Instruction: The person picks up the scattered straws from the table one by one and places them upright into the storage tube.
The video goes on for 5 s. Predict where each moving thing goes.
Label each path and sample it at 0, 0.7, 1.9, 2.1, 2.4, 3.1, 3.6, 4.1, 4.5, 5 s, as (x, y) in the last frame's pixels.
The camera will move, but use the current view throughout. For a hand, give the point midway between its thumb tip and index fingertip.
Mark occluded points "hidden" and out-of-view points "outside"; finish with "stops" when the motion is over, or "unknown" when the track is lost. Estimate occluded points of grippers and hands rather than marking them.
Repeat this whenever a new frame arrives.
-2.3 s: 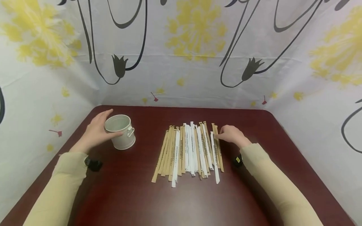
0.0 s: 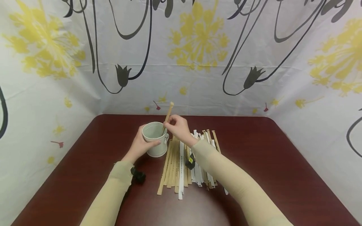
brown paper-wrapped straw: (218, 148) (221, 154) (191, 103) (178, 109) (169, 120) stops
white paper-wrapped straw: (215, 148) (215, 148) (215, 148) (215, 148) (215, 148) (215, 148) (232, 169) (234, 171) (229, 166) (192, 104)
right hand: (169, 124) (222, 138) (198, 96) (185, 102) (173, 123) (219, 144) (219, 151) (221, 150) (222, 146) (206, 93)

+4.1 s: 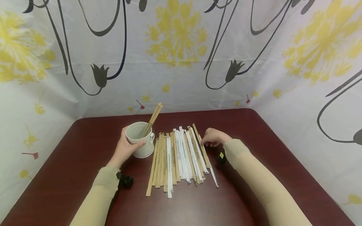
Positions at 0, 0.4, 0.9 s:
white paper-wrapped straw: (210, 165) (208, 158) (169, 99)
right hand: (207, 144) (208, 140) (187, 88)

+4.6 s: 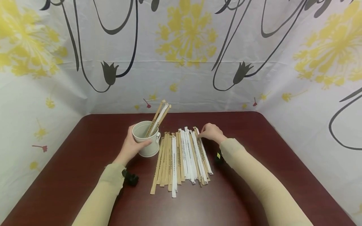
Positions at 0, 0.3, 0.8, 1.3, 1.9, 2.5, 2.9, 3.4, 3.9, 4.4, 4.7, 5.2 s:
white paper-wrapped straw: (204, 151) (209, 151) (215, 149) (177, 104) (169, 104) (167, 105) (161, 119) stops
brown paper-wrapped straw: hidden (203, 152) (203, 152) (203, 152) (203, 152) (203, 152) (203, 152) (203, 152) (205, 149) (213, 144) (216, 148) (186, 106)
right hand: (203, 137) (207, 139) (209, 136) (187, 91) (178, 93) (177, 94) (169, 122) (202, 140) (205, 139) (209, 139) (211, 138) (190, 99)

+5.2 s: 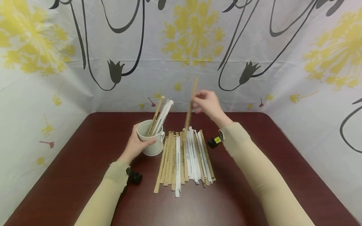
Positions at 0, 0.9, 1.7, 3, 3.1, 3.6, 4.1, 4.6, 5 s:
brown paper-wrapped straw: (191, 105) (167, 118) (167, 118) hidden hidden hidden hidden hidden hidden
brown paper-wrapped straw: (208, 156) (208, 156) (217, 154) (175, 105) (171, 110) (166, 118) stops
white paper-wrapped straw: (205, 158) (205, 158) (205, 158) (205, 158) (205, 158) (205, 158) (211, 160) (218, 151) (221, 143)
right hand: (195, 99) (186, 124) (211, 140) (184, 94) (178, 100) (177, 125) (210, 144) (212, 143) (211, 127)

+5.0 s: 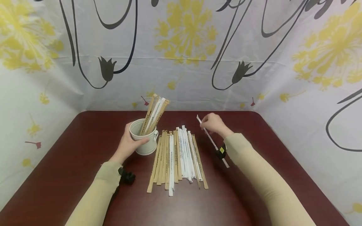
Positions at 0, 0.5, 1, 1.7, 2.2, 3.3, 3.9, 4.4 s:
white paper-wrapped straw: (213, 141) (183, 105) (163, 108) (158, 118) (158, 118) (158, 118) (158, 118) hidden
brown paper-wrapped straw: (200, 161) (200, 161) (200, 161) (200, 161) (201, 163) (210, 150) (177, 100) (154, 117)
left hand: (146, 130) (146, 131) (146, 131) (146, 131) (141, 132) (141, 140) stops
right hand: (204, 125) (191, 88) (172, 96) (178, 120) (198, 143) (203, 141) (190, 84) (160, 110)

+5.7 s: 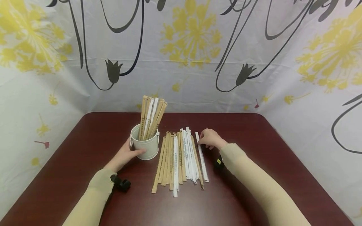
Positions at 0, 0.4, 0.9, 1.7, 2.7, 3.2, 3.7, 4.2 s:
white paper-wrapped straw: (202, 157) (209, 155) (210, 155) (186, 119) (159, 120) stops
brown paper-wrapped straw: (198, 163) (198, 163) (198, 163) (198, 163) (198, 163) (198, 163) (201, 159) (214, 154)
right hand: (203, 143) (204, 143) (203, 144) (189, 104) (163, 122) (190, 136) (197, 142) (201, 144)

